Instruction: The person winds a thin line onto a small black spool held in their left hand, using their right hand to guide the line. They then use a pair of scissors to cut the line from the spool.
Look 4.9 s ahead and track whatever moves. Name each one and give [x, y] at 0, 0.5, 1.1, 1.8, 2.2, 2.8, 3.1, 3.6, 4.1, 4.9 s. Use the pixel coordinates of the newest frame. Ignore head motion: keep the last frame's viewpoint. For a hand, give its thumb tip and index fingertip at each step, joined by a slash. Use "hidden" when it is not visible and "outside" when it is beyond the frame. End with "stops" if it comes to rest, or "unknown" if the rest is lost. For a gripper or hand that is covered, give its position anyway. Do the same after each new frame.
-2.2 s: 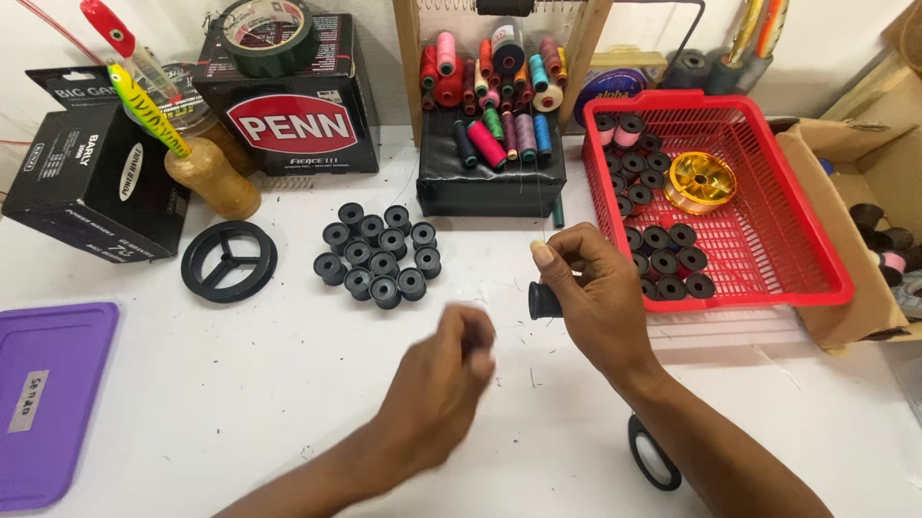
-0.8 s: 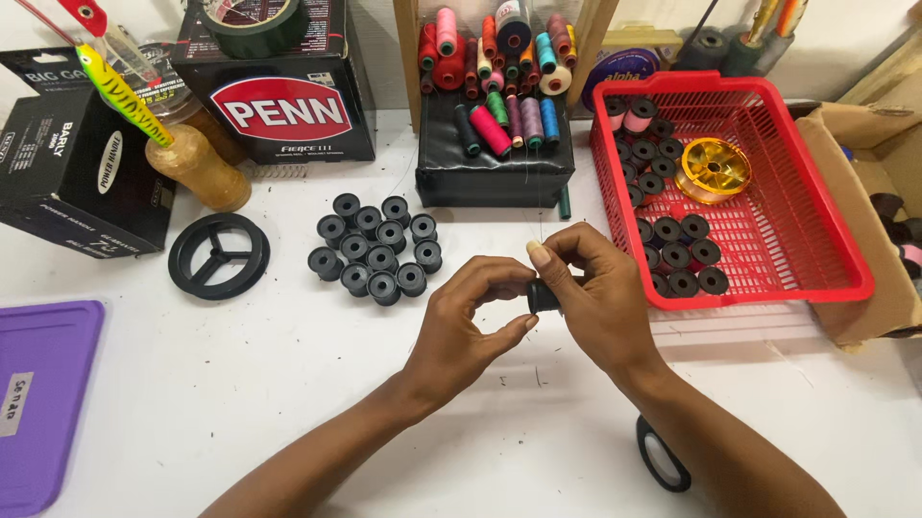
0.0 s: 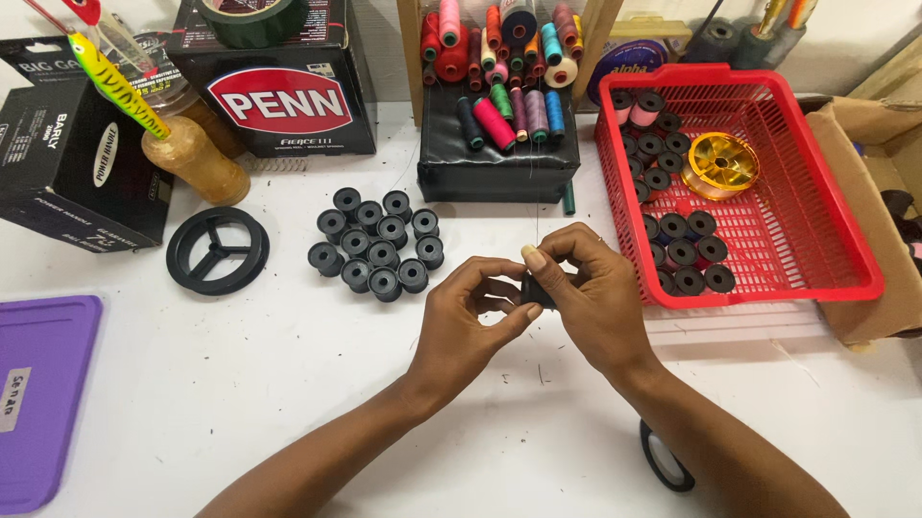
small black spool: [539, 289] [534, 294] [535, 294] [544, 294] [539, 293] [537, 292] [540, 294] [539, 291] [541, 294] [554, 308]
left hand: [540, 308]/[523, 273] [538, 310]/[522, 277] [547, 317]/[518, 272] [540, 318]/[515, 271] [537, 316]/[508, 274] [536, 317]/[507, 271] [535, 319]/[504, 271] [534, 317]/[504, 272] [537, 324]/[504, 274] [547, 332]/[521, 287]
right hand: [535, 251]/[536, 263] [533, 252]/[534, 266] [532, 252]/[534, 265] [538, 246]/[537, 260] [560, 259]/[556, 247] [557, 334]/[559, 309] [556, 350]/[564, 322] [576, 331]/[577, 307] [545, 312]/[530, 269] [545, 272]/[539, 277]

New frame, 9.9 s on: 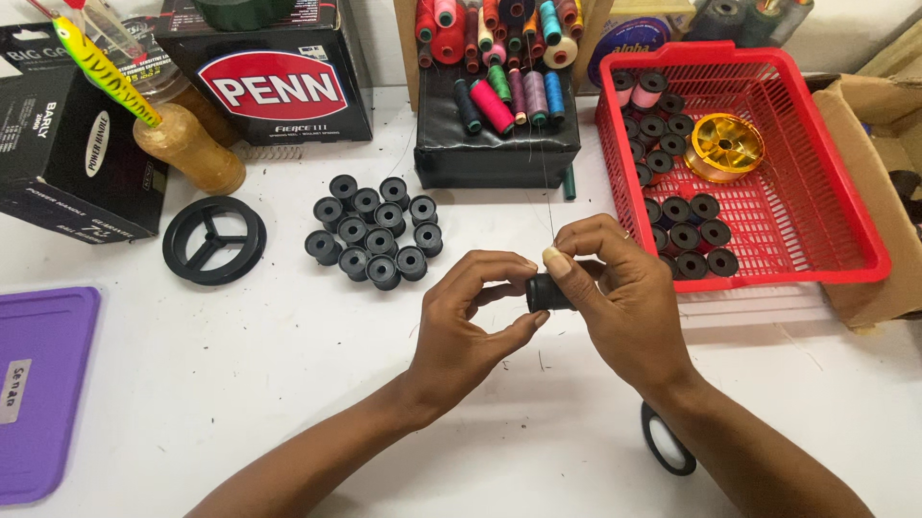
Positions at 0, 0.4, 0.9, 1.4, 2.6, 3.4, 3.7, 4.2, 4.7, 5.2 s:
left hand: [546, 312]/[534, 271] [549, 323]/[537, 280] [546, 318]/[532, 280] [546, 318]/[545, 289] [551, 322]/[535, 273] [546, 317]/[529, 259] stops
right hand: [551, 253]/[550, 263] [577, 230]/[565, 218] [586, 226]/[583, 191] [542, 255]/[538, 273] [548, 257]/[552, 262] [551, 255]/[546, 264] [551, 255]/[550, 266] [548, 255]/[547, 268] stops

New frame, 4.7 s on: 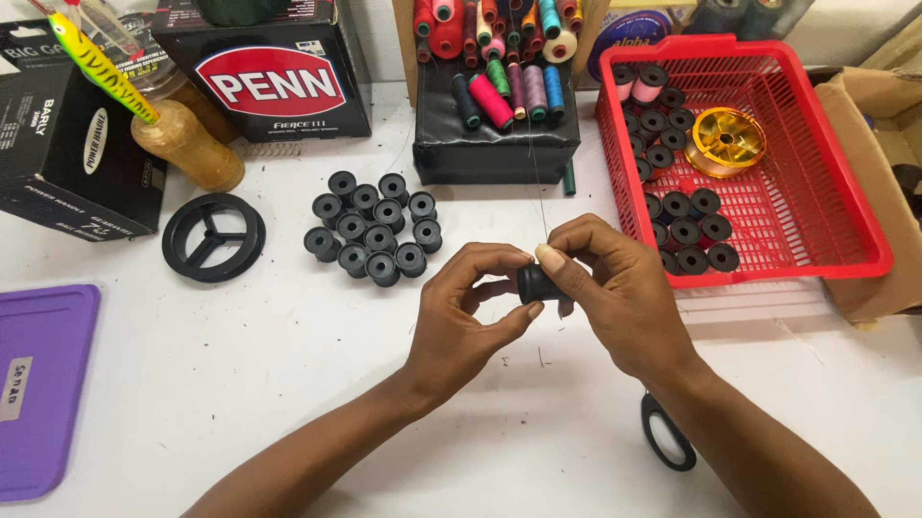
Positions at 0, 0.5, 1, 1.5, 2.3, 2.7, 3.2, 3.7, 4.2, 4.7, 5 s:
left hand: [539, 308]/[526, 264] [541, 307]/[526, 262] [541, 304]/[522, 261] [548, 315]/[510, 246] [559, 341]/[516, 241] [541, 307]/[526, 264] [551, 323]/[513, 245] [543, 311]/[522, 262] [539, 299]/[521, 259] [542, 303]/[512, 241] [535, 289]/[516, 248]
right hand: [544, 254]/[544, 264] [543, 255]/[543, 265] [541, 257]/[540, 266] [541, 257]/[544, 265] [543, 258]/[542, 269] [541, 258]/[540, 271] [544, 253]/[543, 264] [542, 253]/[541, 263] [538, 246]/[538, 256] [531, 243]/[529, 253] [532, 239]/[530, 249]

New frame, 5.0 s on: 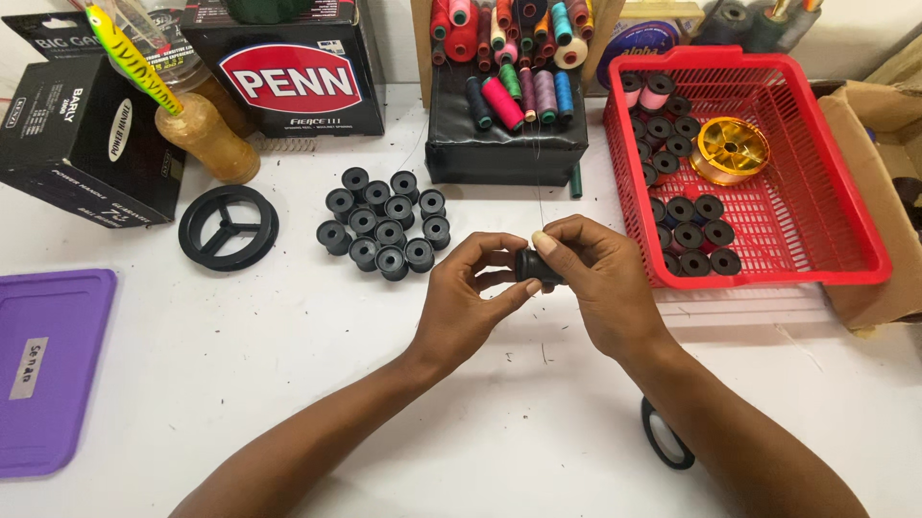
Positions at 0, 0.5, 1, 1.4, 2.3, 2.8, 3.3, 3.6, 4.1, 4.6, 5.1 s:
left hand: [542, 285]/[525, 245] [536, 281]/[521, 244] [535, 285]/[516, 236] stops

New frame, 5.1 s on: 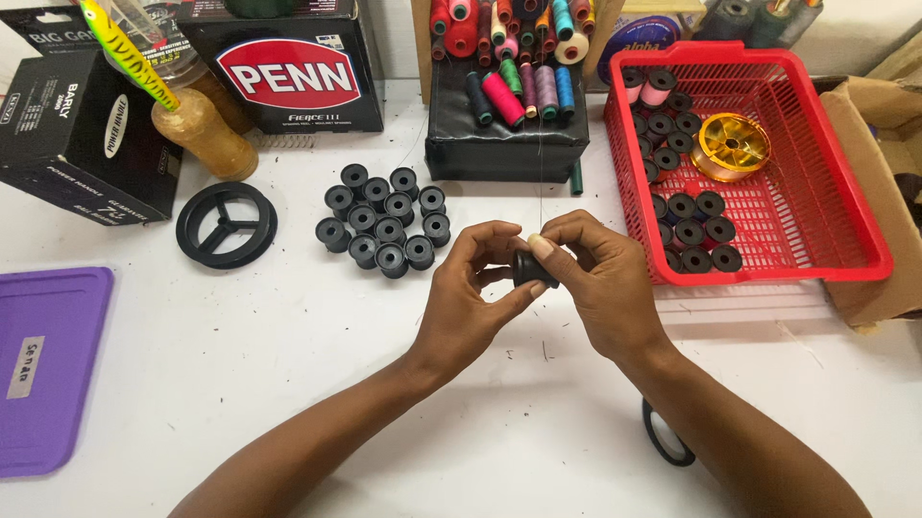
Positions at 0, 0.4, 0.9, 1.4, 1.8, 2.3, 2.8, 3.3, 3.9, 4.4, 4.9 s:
left hand: [544, 287]/[518, 229] [543, 283]/[518, 228] [544, 288]/[518, 233] [557, 305]/[515, 221] [547, 292]/[517, 225] [547, 290]/[514, 222] [550, 297]/[517, 227] [547, 292]/[513, 225] [550, 297]/[525, 242] [558, 301]/[522, 234] [546, 288]/[526, 246]

